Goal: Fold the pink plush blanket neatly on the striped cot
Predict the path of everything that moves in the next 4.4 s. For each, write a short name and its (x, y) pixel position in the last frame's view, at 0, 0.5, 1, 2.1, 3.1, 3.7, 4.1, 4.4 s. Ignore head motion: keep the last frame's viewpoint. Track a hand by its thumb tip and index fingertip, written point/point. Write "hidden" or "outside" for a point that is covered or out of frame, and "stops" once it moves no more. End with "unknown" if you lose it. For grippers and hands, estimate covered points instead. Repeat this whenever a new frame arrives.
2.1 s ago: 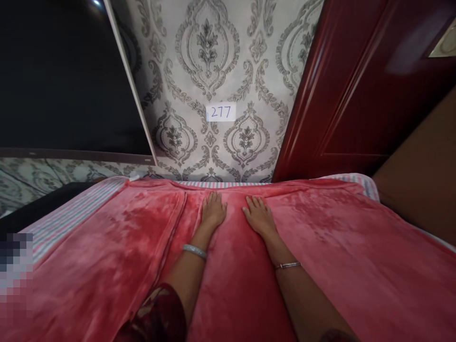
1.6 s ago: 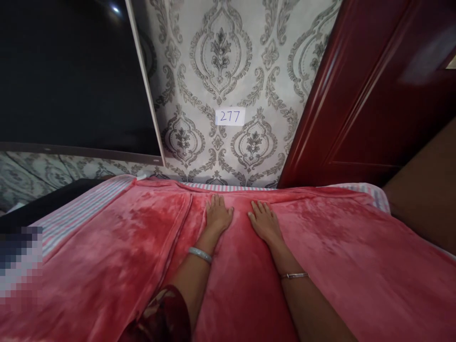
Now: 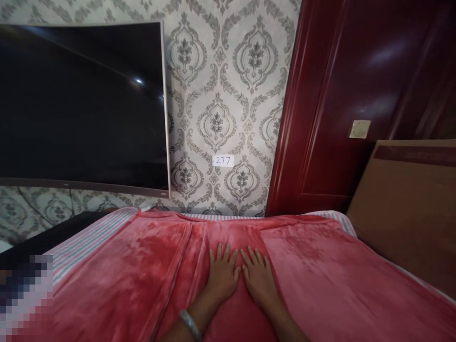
left hand: (238, 268)/(238, 250) (239, 265)/(238, 249) (228, 300)/(226, 273) (212, 335)/(209, 305) outside/(205, 341) outside outside/(161, 332) (132, 302)/(130, 277)
right hand: (246, 266)/(241, 251) (246, 265)/(242, 250) (246, 271)/(247, 255) (244, 315)/(243, 287) (203, 259)/(207, 243) (204, 266)/(208, 251) (204, 266)/(208, 250) (191, 262)/(195, 248)

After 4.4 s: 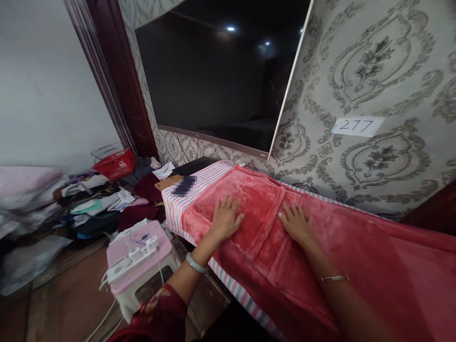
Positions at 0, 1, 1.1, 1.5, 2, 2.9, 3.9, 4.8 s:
left hand: (242, 216)/(239, 201) (244, 224)/(239, 209) (243, 223)/(239, 209) (253, 244)/(257, 229) (252, 248)/(259, 233) (251, 246)/(257, 234) (252, 246)/(258, 237) (274, 271)/(280, 266)
right hand: (281, 214)/(284, 206) (258, 218)/(261, 206) (258, 217)/(261, 206) (263, 197)/(264, 187) (262, 196)/(266, 189) (263, 194)/(266, 188) (254, 220)/(254, 206) (302, 288)/(292, 271)

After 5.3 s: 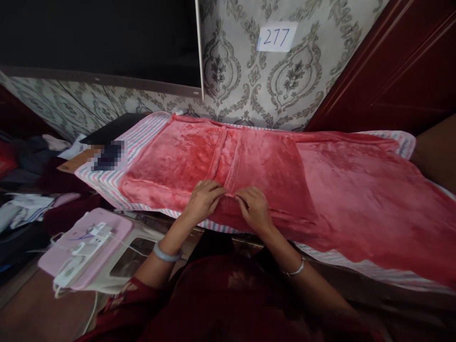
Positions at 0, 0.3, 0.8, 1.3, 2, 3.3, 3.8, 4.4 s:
pink plush blanket: (224, 163) (223, 165) (223, 165) (223, 165) (222, 165) (218, 169) (218, 168) (213, 172)
left hand: (221, 194)/(227, 193) (215, 195)/(220, 195) (251, 195)/(250, 175) (246, 201)/(243, 186) (202, 187)/(207, 178) (201, 198)/(210, 186) (203, 195)/(210, 186) (208, 198)/(209, 182)
right hand: (236, 196)/(230, 197) (240, 204)/(230, 198) (276, 198)/(273, 182) (266, 204)/(262, 189) (265, 203)/(261, 189) (220, 136)/(223, 129) (221, 134)/(221, 128) (206, 143)/(213, 136)

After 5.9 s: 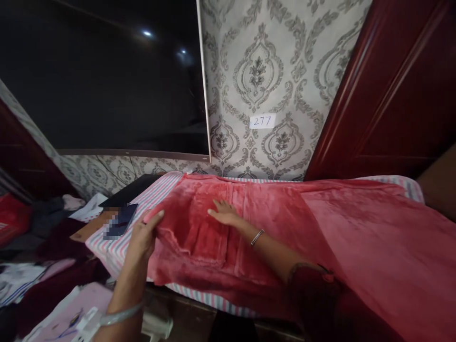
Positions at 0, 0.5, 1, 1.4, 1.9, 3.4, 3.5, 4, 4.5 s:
pink plush blanket: (224, 228) (247, 220) (280, 229) (275, 225) (280, 227) (285, 226) (287, 227) (287, 229) (271, 244)
left hand: (168, 212)/(162, 210) (242, 224)/(243, 217) (243, 216)/(237, 211) (245, 218)/(235, 212) (250, 224)/(238, 215) (246, 250)/(245, 250) (254, 259)/(253, 261) (286, 254)/(283, 258) (247, 248)/(242, 245)
right hand: (206, 209)/(212, 199) (223, 179)/(219, 170) (311, 216)/(305, 210) (314, 210)/(311, 195) (332, 238)/(324, 217) (336, 254)/(330, 242) (339, 254)/(331, 240) (347, 258)/(333, 236) (321, 292)/(304, 256)

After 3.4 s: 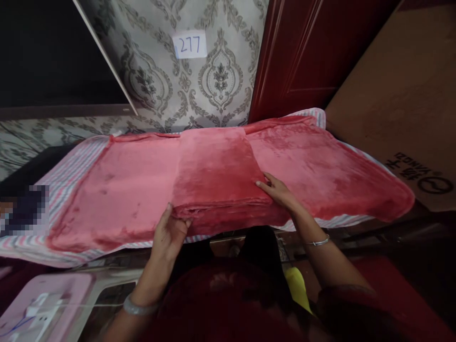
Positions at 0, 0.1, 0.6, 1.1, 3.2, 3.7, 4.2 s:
pink plush blanket: (216, 171) (216, 171) (217, 173) (194, 189) (142, 206) (210, 177) (211, 177)
left hand: (175, 201)/(178, 202) (182, 206)/(186, 208) (210, 194)/(213, 197) (169, 199)/(166, 198) unknown
right hand: (254, 182)/(254, 174) (255, 181)/(254, 173) (258, 182)/(255, 170) (227, 212)/(222, 190) (213, 165)/(207, 155) (254, 171)/(251, 164) (256, 181)/(259, 164)

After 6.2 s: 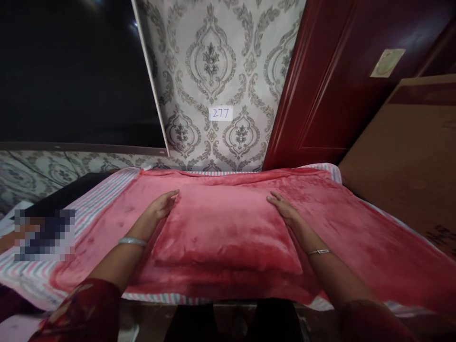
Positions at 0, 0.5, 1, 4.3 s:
pink plush blanket: (225, 228) (229, 225) (229, 222) (223, 237)
left hand: (185, 194)/(184, 196) (192, 186)/(189, 180) (193, 187)/(187, 182) (247, 304)/(253, 311)
right hand: (266, 197)/(266, 192) (261, 192)/(262, 185) (267, 193)/(271, 188) (294, 243)/(290, 237)

